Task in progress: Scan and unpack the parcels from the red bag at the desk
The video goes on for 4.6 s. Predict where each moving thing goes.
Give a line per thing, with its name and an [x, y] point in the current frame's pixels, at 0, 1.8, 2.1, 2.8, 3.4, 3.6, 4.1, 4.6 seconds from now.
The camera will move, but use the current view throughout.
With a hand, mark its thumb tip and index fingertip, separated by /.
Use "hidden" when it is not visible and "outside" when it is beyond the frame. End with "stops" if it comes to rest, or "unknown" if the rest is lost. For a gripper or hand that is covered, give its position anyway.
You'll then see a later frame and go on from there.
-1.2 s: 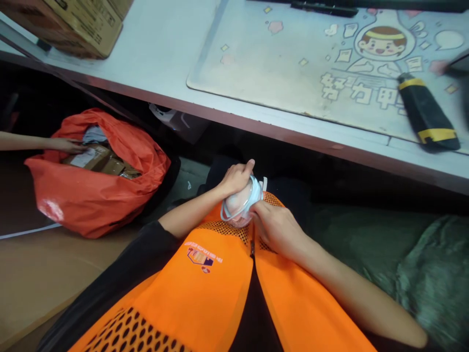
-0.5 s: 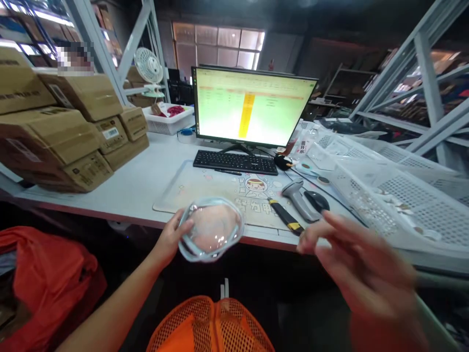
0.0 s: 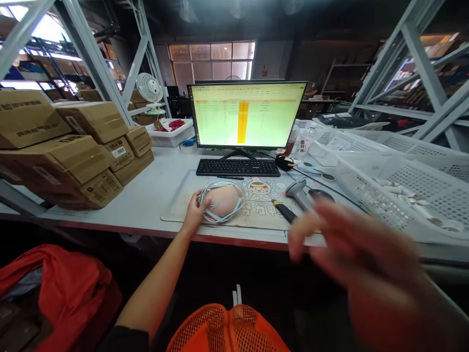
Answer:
clear bag with coiled light blue cable: [221, 201] [236, 207] stops
left hand: [210, 196]/[205, 190] [222, 173]/[217, 166] stops

